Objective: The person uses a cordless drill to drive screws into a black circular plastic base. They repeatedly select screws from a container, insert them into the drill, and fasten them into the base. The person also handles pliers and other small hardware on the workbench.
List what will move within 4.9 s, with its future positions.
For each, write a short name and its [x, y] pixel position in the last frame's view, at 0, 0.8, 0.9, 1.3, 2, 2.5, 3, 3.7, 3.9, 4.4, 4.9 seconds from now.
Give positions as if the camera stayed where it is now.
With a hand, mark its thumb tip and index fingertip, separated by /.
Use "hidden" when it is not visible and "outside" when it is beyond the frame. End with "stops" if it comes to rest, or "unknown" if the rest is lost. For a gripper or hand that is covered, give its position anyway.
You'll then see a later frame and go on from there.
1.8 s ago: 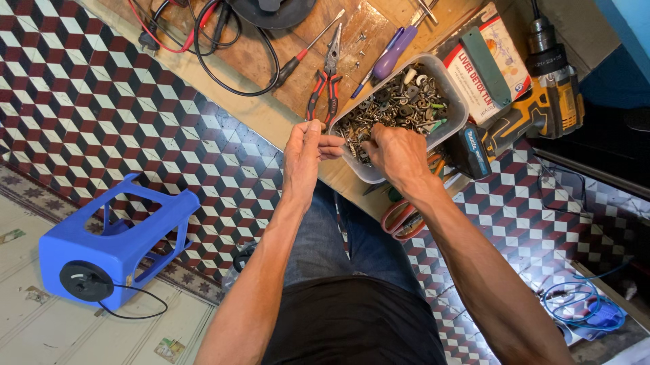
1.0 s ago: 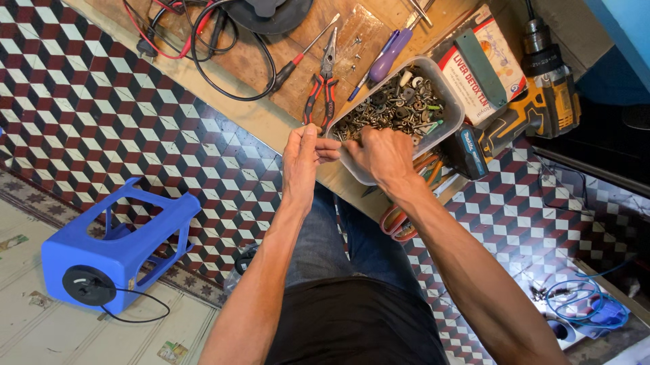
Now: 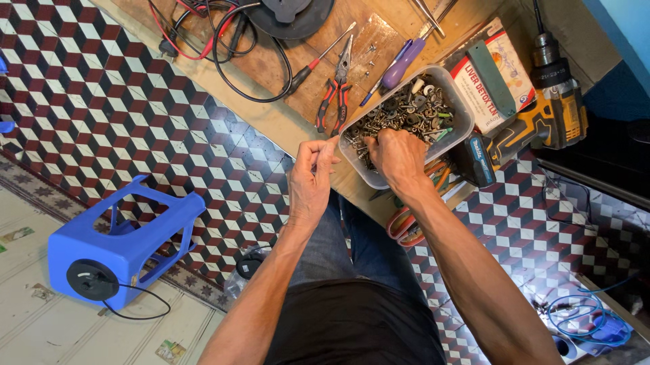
small metal screw: hidden [387, 149] [393, 161] [364, 178] hidden hidden hidden hidden hidden hidden hidden
left hand: [330, 146]/[332, 144] [332, 159]/[333, 160] [341, 170]/[340, 168] [359, 184]/[360, 175] [332, 169]/[348, 154] [346, 136]/[351, 138] [336, 139]/[346, 139] [342, 139]/[347, 140] [329, 137]/[325, 136] [324, 137]/[327, 139] [335, 142]/[341, 141]
right hand: [365, 139]/[384, 151] [391, 151]/[386, 154] [394, 162]/[386, 166] [374, 181]/[359, 184] [356, 177]/[350, 176] [382, 179]/[377, 175] [387, 181]/[382, 178] stops

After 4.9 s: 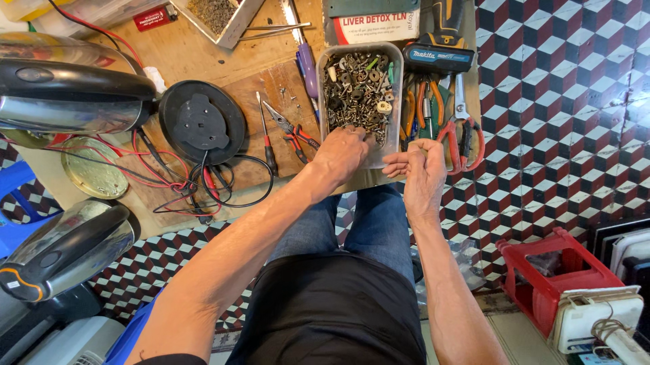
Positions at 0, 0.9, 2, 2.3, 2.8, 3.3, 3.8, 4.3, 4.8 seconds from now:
small metal screw: hidden hidden hidden hidden [341, 141] [310, 152] [298, 156] hidden hidden
left hand: [357, 153]/[361, 146] [360, 155]/[365, 146] [362, 145]/[363, 146] [364, 149]/[363, 141] [323, 162]/[334, 136] [286, 174]/[310, 163] [283, 181]/[301, 168] [266, 130]/[275, 125] [271, 87]/[282, 94]
right hand: [417, 145]/[410, 145] [418, 144]/[410, 143] [414, 143]/[407, 145] [413, 146]/[406, 146] [414, 171]/[408, 167] [416, 163]/[409, 161] [402, 141]/[400, 129] [412, 132]/[406, 127] [372, 167]/[370, 163]

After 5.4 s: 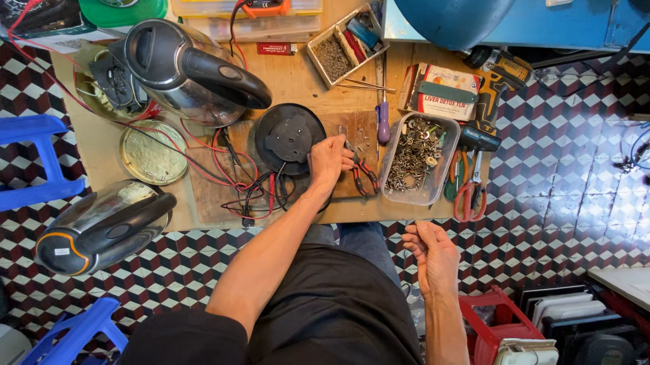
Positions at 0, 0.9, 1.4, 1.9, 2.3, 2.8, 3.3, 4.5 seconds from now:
left hand: [342, 136]/[348, 143] [424, 191]/[441, 170] [402, 210]/[403, 205] [408, 196]/[414, 182] [405, 206]/[404, 196] [414, 194]/[418, 173] [413, 201]/[408, 196] [419, 194]/[419, 174]
right hand: [425, 226]/[419, 224] [440, 215]/[432, 215] [444, 213]/[436, 212] [443, 212]/[435, 213] [446, 209]/[436, 211] stops

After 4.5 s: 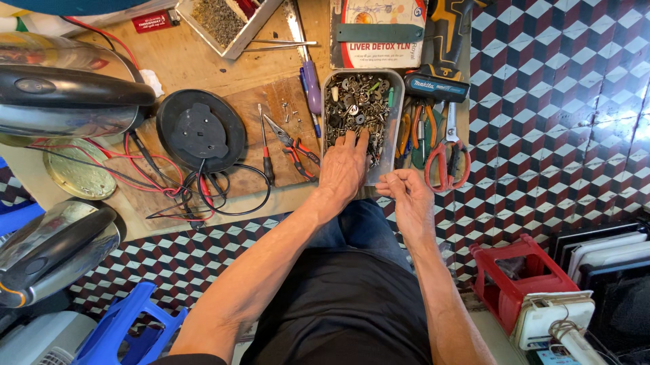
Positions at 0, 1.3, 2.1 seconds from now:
small metal screw: hidden [372, 131] [305, 141]
left hand: [366, 158]/[363, 133] [372, 136]/[365, 133] [306, 165]/[287, 141]
right hand: [392, 174]/[386, 177] [398, 177]/[391, 176] [386, 167]/[381, 164]

